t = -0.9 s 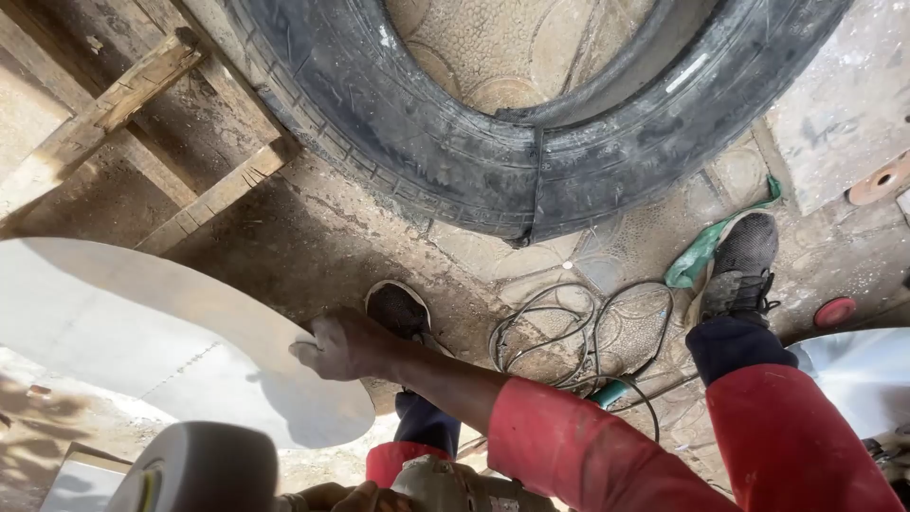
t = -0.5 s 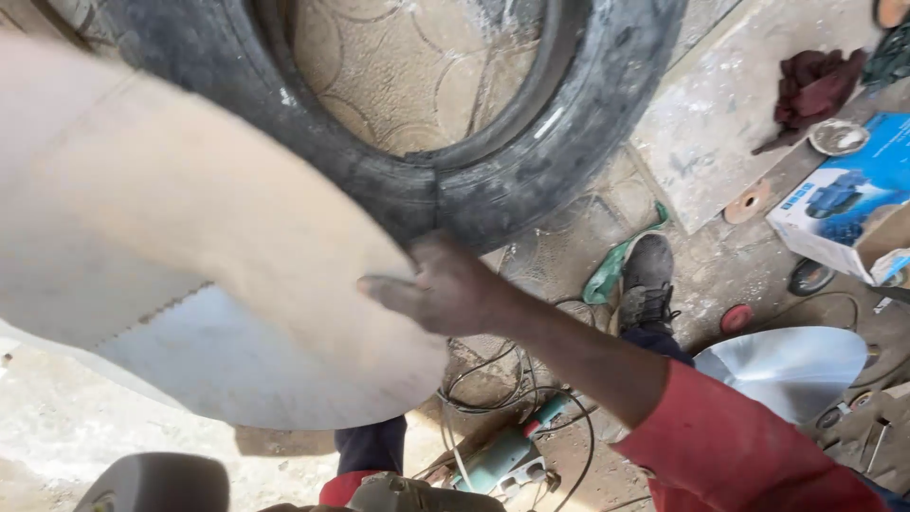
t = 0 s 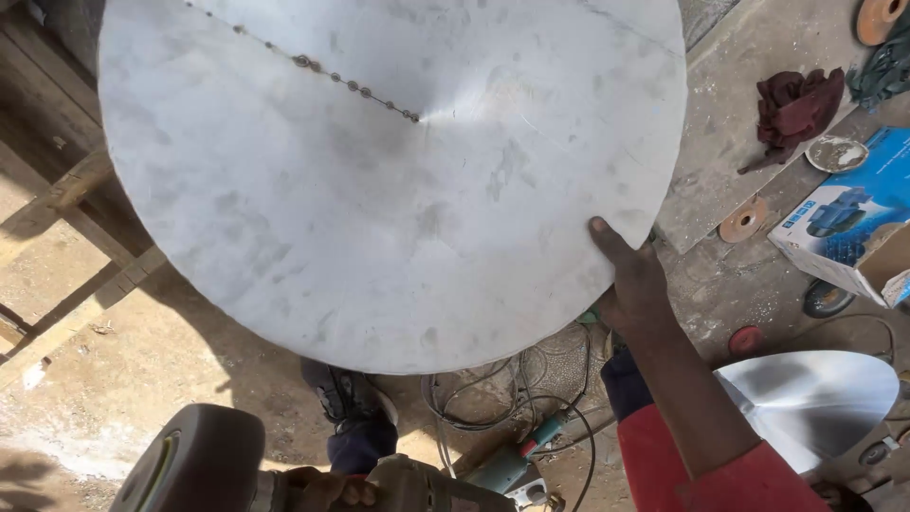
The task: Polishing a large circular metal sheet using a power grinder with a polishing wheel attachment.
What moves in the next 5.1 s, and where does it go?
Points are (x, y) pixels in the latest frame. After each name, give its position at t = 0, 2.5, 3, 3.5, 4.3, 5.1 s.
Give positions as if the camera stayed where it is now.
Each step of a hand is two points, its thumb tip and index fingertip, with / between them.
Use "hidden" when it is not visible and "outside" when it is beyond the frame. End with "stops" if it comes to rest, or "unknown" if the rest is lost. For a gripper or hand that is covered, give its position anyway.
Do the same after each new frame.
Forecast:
large circular metal sheet: (398, 121) (417, 54) (417, 54) (461, 75) (380, 57) (380, 57)
teal power grinder with polishing wheel: hidden (420, 458) (384, 451) (392, 458) (404, 455) (469, 238)

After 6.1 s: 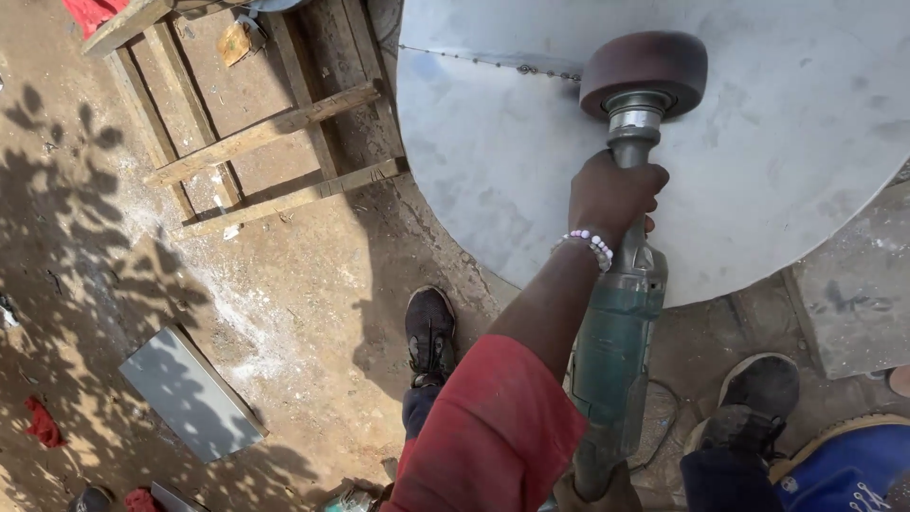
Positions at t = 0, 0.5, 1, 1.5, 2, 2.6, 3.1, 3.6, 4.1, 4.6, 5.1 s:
teal power grinder with polishing wheel: (628, 277) (445, 248) (589, 278) (442, 239) (429, 235) (560, 271) (517, 254) (517, 256) (523, 253) (464, 241) (538, 256)
left hand: (646, 174)/(639, 175) (448, 154)/(438, 151) (618, 176)/(603, 172) (440, 143)/(428, 142) (428, 142)/(415, 135) (588, 169)/(579, 167) (528, 154)/(517, 151) (541, 159)/(529, 158) (543, 156)/(526, 152) (469, 142)/(457, 139) (567, 157)/(551, 152)
right hand: (562, 476)/(587, 460) (465, 453)/(492, 423) (511, 469)/(543, 456) (454, 454)/(477, 421) (449, 454)/(469, 424) (493, 467)/(520, 450) (497, 471)/(523, 445) (501, 475)/(524, 442) (495, 473)/(523, 442) (467, 465)/(490, 431) (493, 476)/(527, 449)

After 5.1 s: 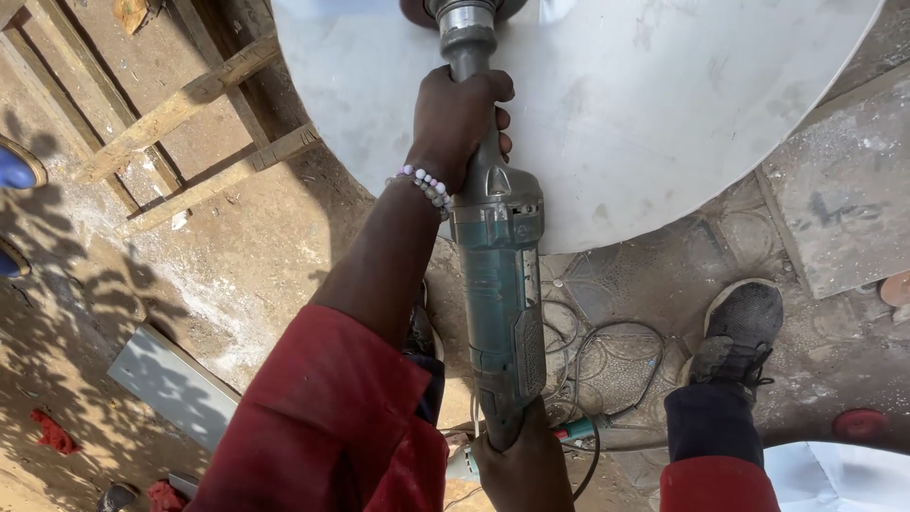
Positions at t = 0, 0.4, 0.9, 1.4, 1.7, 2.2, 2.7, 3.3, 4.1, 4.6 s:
teal power grinder with polishing wheel: (496, 210) (527, 212) (385, 198) (499, 203) (551, 219) (494, 226) (396, 236) (499, 219) (528, 226) (549, 218)
left hand: (506, 94)/(490, 92) (538, 97)/(522, 94) (366, 84)/(357, 88) (482, 86)/(471, 83) (535, 106)/(522, 104) (464, 117)/(450, 114) (360, 131)/(347, 130) (480, 103)/(468, 101) (506, 113)/(495, 111) (512, 111)/(500, 107)
right hand: (480, 439)/(513, 408) (500, 439)/(528, 417) (443, 426)/(462, 388) (518, 422)/(539, 391) (568, 437)/(591, 414) (538, 432)/(557, 405) (485, 421)/(498, 386) (514, 430)/(538, 402) (564, 432)/(586, 405) (580, 430)/(606, 406)

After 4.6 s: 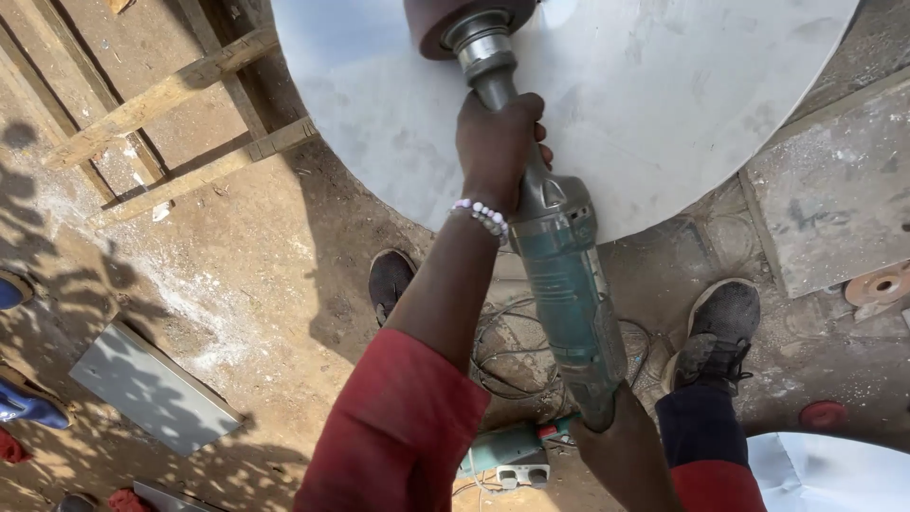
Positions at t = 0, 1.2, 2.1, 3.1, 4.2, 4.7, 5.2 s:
teal power grinder with polishing wheel: (552, 219) (634, 216) (536, 232) (598, 216) (393, 248) (607, 220) (459, 229)
left hand: (526, 113)/(512, 109) (614, 104)/(605, 106) (505, 138)/(490, 133) (581, 111)/(569, 111) (358, 152)/(344, 150) (591, 108)/(580, 107) (422, 126)/(408, 121)
right hand: (574, 427)/(598, 404) (654, 413)/(681, 391) (567, 419)/(591, 381) (600, 420)/(624, 402) (482, 425)/(496, 388) (589, 424)/(621, 410) (513, 424)/(535, 395)

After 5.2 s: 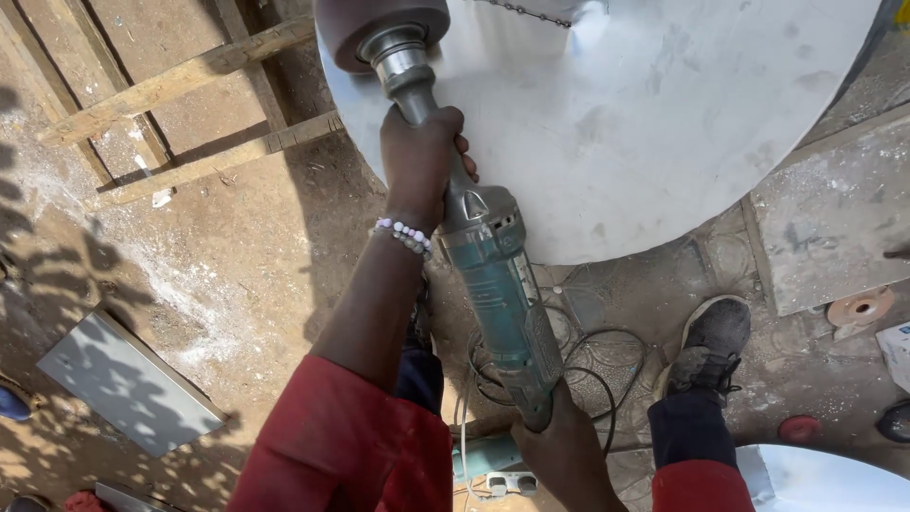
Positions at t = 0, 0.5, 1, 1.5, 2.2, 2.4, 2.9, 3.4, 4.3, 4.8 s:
teal power grinder with polishing wheel: (481, 229) (520, 265) (630, 238) (460, 266) (497, 286) (514, 278) (528, 271) (499, 291) (568, 260) (586, 251)
left hand: (460, 125)/(445, 120) (491, 174)/(474, 168) (604, 143)/(588, 138) (418, 182)/(396, 178) (464, 202)/(443, 200) (473, 197)/(451, 191) (495, 184)/(474, 177) (449, 212)/(429, 207) (547, 161)/(530, 156) (555, 158)/(537, 153)
right hand: (519, 423)/(540, 397) (573, 441)/(595, 397) (653, 431)/(680, 404) (554, 431)/(566, 392) (590, 448)/(598, 406) (603, 446)/(610, 398) (606, 439)/(619, 394) (587, 453)/(598, 404) (622, 444)/(642, 410) (635, 442)/(657, 401)

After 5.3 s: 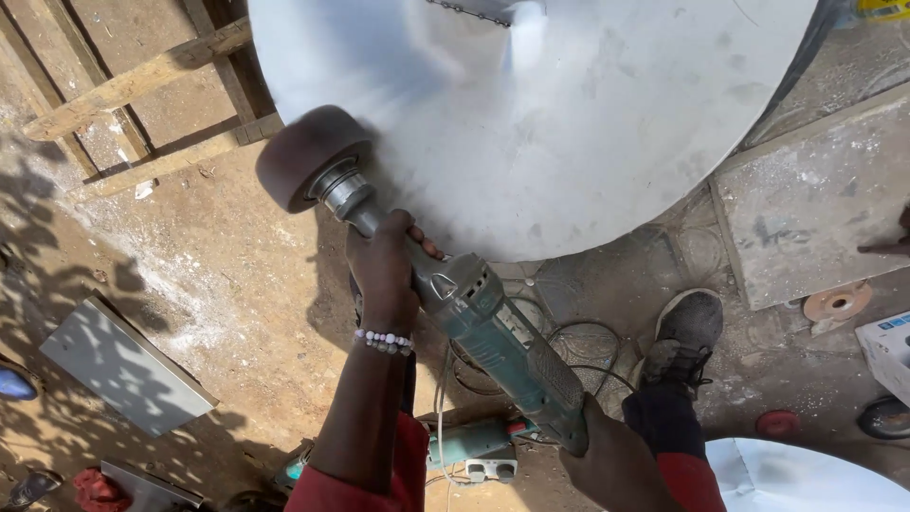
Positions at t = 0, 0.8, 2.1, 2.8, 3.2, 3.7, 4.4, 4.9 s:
large circular metal sheet: (523, 50) (523, 50) (561, 71) (574, 76) stops
teal power grinder with polishing wheel: (459, 293) (471, 356) (420, 375) (596, 276) (599, 246) (447, 316) (494, 302) (604, 257)
left hand: (418, 217)/(399, 215) (429, 280)/(420, 288) (372, 311)/(356, 320) (583, 190)/(575, 188) (590, 163)/(586, 159) (413, 248)/(397, 249) (464, 228)/(445, 222) (583, 170)/(569, 162)
right hand: (575, 443)/(580, 406) (632, 443)/(624, 402) (687, 271)/(670, 258) (616, 471)/(649, 449) (614, 433)/(637, 406) (534, 462)/(554, 414) (569, 464)/(588, 423) (613, 451)/(643, 423)

